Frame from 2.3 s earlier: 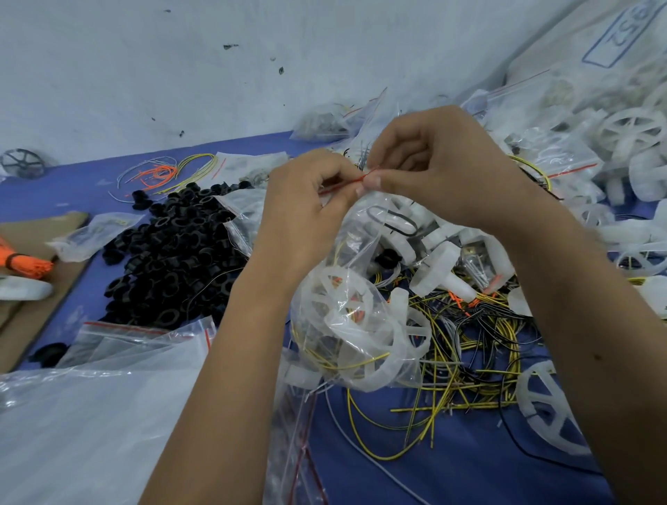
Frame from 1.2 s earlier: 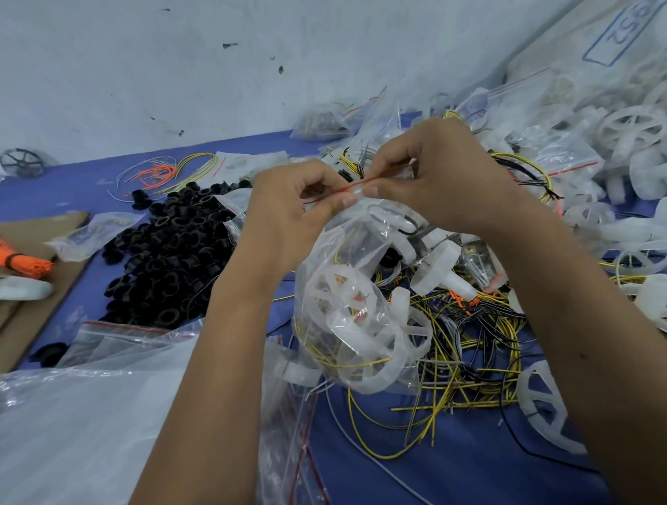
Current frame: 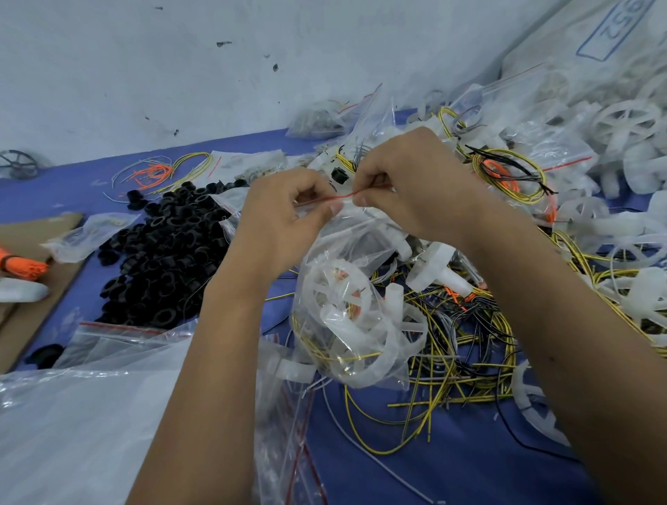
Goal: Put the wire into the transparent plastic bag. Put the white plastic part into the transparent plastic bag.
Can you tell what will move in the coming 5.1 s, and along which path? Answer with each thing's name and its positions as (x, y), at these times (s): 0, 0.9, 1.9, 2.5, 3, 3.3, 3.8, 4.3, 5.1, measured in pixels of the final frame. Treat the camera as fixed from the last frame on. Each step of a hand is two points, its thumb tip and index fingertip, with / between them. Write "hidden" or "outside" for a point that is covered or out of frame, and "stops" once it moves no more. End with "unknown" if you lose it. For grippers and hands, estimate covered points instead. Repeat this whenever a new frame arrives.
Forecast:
filled zip bag with red seal: (352, 297) (346, 290) (339, 274) (320, 151) (357, 108) (340, 114) stops
transparent plastic bag: hidden hidden hidden hidden hidden hidden (259, 422) (269, 407) (317, 283)
white plastic wheel part with stem: (289, 371) (289, 371) (289, 371) (289, 371) (289, 371) (289, 371) (271, 354) (280, 342) (302, 310)
left hand: (334, 206)/(333, 206) (301, 204)/(294, 203) (328, 252)/(325, 236) (294, 141)/(286, 158) (312, 90)/(293, 121) (281, 124)/(294, 144) (261, 160)/(281, 181) (256, 150)/(279, 168) (299, 127)/(284, 164)
right hand: (353, 192)/(353, 191) (385, 191)/(396, 195) (377, 152)/(379, 168) (338, 162)/(361, 158) (343, 81)/(355, 89) (323, 135)/(320, 137) (264, 366)/(261, 338) (245, 328)/(256, 320) (340, 189)/(354, 177)

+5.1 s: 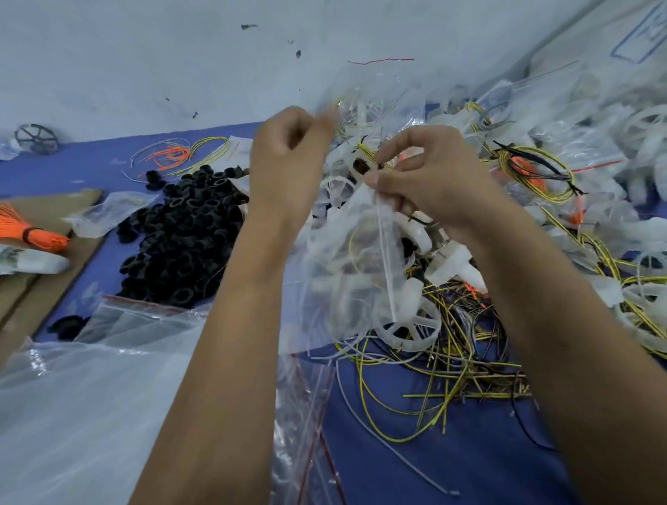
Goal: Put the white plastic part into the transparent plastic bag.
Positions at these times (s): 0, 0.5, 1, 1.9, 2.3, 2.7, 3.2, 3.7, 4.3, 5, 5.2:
transparent plastic bag: (339, 271) (339, 277) (306, 220) (305, 263) (300, 249) (308, 236) (326, 250) (323, 241) (331, 233) (324, 224) (322, 232)
white spoked plastic wheel: (409, 318) (409, 318) (409, 318) (359, 191) (363, 241) (359, 216) (372, 209) (359, 239) (366, 196) (345, 214) (352, 205)
left hand: (332, 113)/(314, 150) (364, 220)/(368, 220) (287, 157)/(287, 154) (320, 216)/(332, 208) (341, 200)/(339, 196) (334, 181)/(333, 183) (361, 214)/(349, 190) (344, 190)/(354, 179) (354, 201)/(332, 168) (310, 175)/(316, 174) (330, 173)/(327, 178)
right hand: (367, 178)/(381, 168) (353, 177)/(389, 173) (361, 203)/(394, 205) (393, 184)/(385, 176) (361, 212)/(384, 214) (374, 177)/(388, 193) (390, 157)/(398, 172) (359, 207)/(371, 209) (390, 167)/(400, 180) (364, 202)/(369, 205) (376, 183)/(377, 196)

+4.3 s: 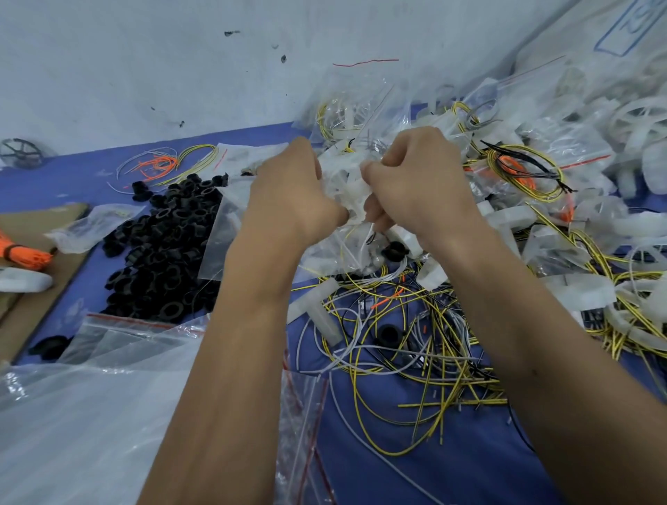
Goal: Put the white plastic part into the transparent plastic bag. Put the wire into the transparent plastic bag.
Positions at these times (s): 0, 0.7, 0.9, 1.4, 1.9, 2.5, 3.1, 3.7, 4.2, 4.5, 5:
transparent plastic bag: (318, 239) (310, 231) (308, 239) (312, 235) (294, 254) (275, 237) (290, 237) (307, 254) (314, 250) (302, 234) (292, 237)
white spoked plastic wheel: (351, 200) (331, 220) (337, 210) (307, 237) (278, 267) (241, 304) (252, 299) (259, 298) (264, 298) stops
white plastic wheel part with stem: (316, 307) (316, 307) (316, 307) (316, 307) (316, 307) (313, 308) (346, 172) (330, 230) (317, 248) (286, 250) (277, 253)
single yellow wire: hidden hidden hidden hidden hidden hidden (355, 256) (355, 256) (355, 256) (355, 256) (378, 238)
left hand: (341, 206)/(318, 173) (294, 181)/(301, 179) (314, 178)/(312, 183) (348, 162)/(342, 171) (300, 162)/(300, 162) (264, 148)/(259, 152) (286, 161)/(283, 167) (337, 169)/(337, 166) (352, 147)/(342, 152) (311, 146)/(304, 155) (288, 163)/(283, 169)
right hand: (376, 170)/(387, 182) (351, 206)/(357, 209) (363, 186)/(364, 200) (330, 217)/(337, 217) (326, 202)/(317, 212) (318, 316)/(304, 298) (370, 153)/(377, 168) (340, 208)/(352, 205) (341, 216)/(336, 223) (360, 163)/(370, 180) (368, 246)/(370, 238)

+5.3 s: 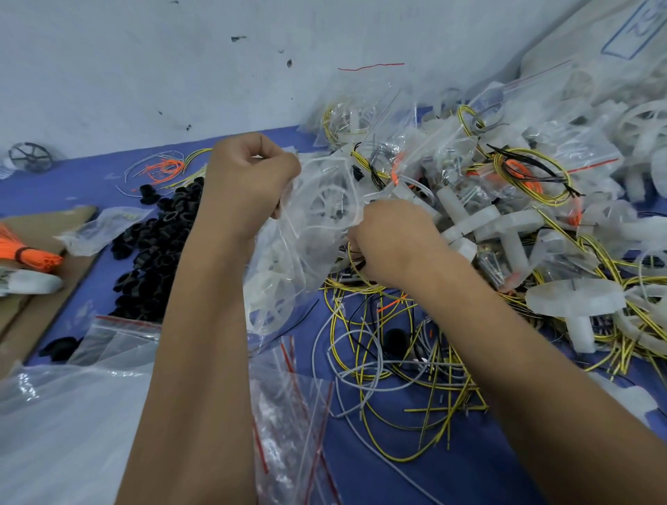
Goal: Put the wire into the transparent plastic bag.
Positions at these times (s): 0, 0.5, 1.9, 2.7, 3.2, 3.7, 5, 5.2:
transparent plastic bag: (300, 239) (295, 249) (336, 258) (346, 251) (340, 270) (344, 263) (356, 257) (349, 254)
white plastic wheel part with stem: (281, 255) (279, 257) (313, 263) hidden hidden hidden hidden hidden
coiled black wire: (356, 260) (385, 211) (371, 184) (398, 167) (395, 218) (401, 195) (392, 200) (379, 214)
single yellow wire: (399, 231) (426, 211) (463, 185) (416, 209) (473, 179) (466, 236) (467, 172) (467, 172)
left hand: (288, 167)/(284, 174) (290, 181)/(285, 185) (347, 183)/(334, 195) (375, 159)/(365, 175) (378, 215)/(369, 216) (379, 184)/(366, 194) (370, 178)/(374, 175) (361, 169)/(364, 167)
right hand: (369, 242)/(365, 246) (391, 205)/(393, 213) (427, 166)/(431, 158) (471, 39)/(427, 121) (435, 130)/(443, 162) (398, 156)/(396, 167) (388, 199)/(381, 198) (365, 201)/(359, 205)

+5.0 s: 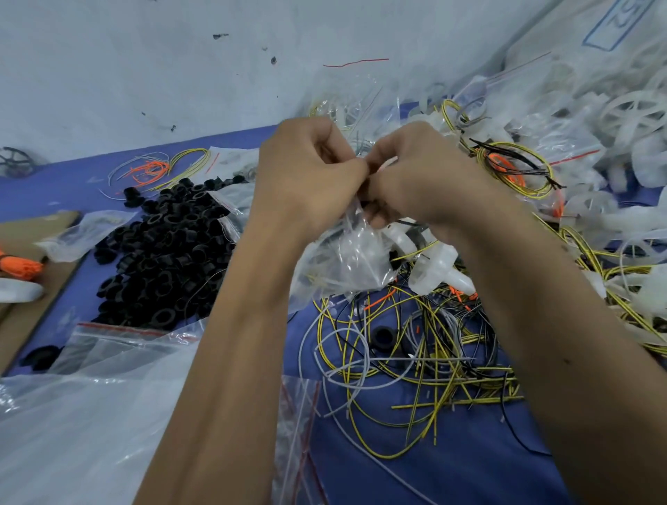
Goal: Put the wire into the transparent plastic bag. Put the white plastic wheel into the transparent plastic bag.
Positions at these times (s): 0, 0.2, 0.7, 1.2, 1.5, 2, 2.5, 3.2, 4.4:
transparent plastic bag: (339, 255) (331, 253) (323, 252) (296, 238) (298, 236) (292, 269) (309, 267) (319, 271) (303, 253)
white spoked plastic wheel: hidden hidden hidden (261, 294) (263, 298) (254, 307) (259, 302) (268, 298) (252, 297)
white plastic wheel part with stem: hidden hidden hidden (272, 250) (273, 253) (270, 268) (277, 265) hidden (270, 254)
coiled black wire: (365, 198) (353, 212) (323, 246) (312, 253) (311, 255) (310, 273) (314, 267) (315, 266) (305, 258)
looped white wire: (343, 357) (343, 357) (343, 357) (343, 357) (326, 379) (331, 339) (384, 223) (339, 255) (316, 263)
left hand: (350, 175)/(353, 173) (340, 167)/(342, 164) (330, 170)/(326, 171) (270, 172)/(272, 175) (278, 171)/(277, 173) (300, 221)/(302, 216) (311, 216)/(311, 212) (344, 195)/(340, 192) (309, 169)/(298, 169)
right hand: (370, 196)/(363, 195) (346, 199)/(340, 203) (324, 211)/(339, 217) (355, 386)/(342, 355) (350, 391)/(350, 366) (363, 332)/(365, 327) (399, 180)/(406, 189) (362, 217)/(354, 230) (350, 241)/(352, 239)

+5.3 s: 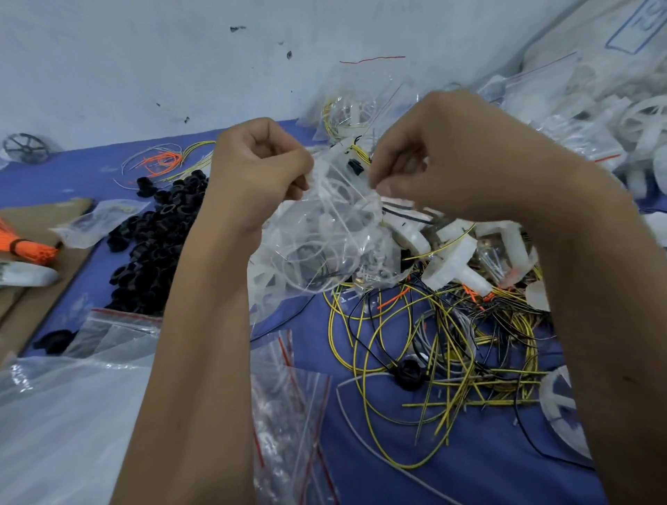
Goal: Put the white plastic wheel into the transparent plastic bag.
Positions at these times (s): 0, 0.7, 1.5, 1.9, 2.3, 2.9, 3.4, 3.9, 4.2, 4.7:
transparent plastic bag: (313, 234) (313, 230) (331, 237) (319, 242) (317, 241) (302, 234) (297, 236) (297, 237) (305, 242) (351, 277)
white spoked plastic wheel: (265, 288) (267, 288) (283, 292) (278, 295) (276, 297) (264, 299) (261, 298) (261, 295) (266, 298) hidden
white plastic wheel part with stem: (281, 248) (286, 241) (302, 247) (295, 250) (291, 251) (280, 252) (278, 251) (278, 248) (283, 254) hidden
coiled black wire: (311, 255) (313, 256) (328, 267) (322, 270) (321, 271) (311, 266) (309, 264) (307, 259) (312, 265) (332, 282)
looped white wire: (318, 250) (317, 248) (334, 263) (329, 265) (327, 266) (318, 253) (316, 252) (314, 248) (318, 256) (340, 282)
bunch of yellow and black wires: (388, 351) (388, 351) (388, 351) (388, 351) (395, 401) (420, 320) (425, 287) (416, 266) (413, 282) (435, 299)
left hand: (302, 167)/(296, 164) (303, 152)/(295, 150) (346, 144)/(334, 144) (336, 141)/(326, 141) (331, 143)/(323, 142) (295, 132)/(286, 137) (287, 133)/(278, 139) (280, 165)/(276, 163) (286, 171)/(292, 161) (413, 239)/(408, 210)
right hand: (385, 183)/(366, 188) (406, 294)/(399, 302) (394, 279)/(412, 287) (322, 370)/(343, 323) (345, 332)/(338, 323) (388, 271)/(388, 279) (406, 217)/(425, 238) (414, 188)/(419, 202) (413, 206)/(421, 222) (417, 217)/(417, 232)

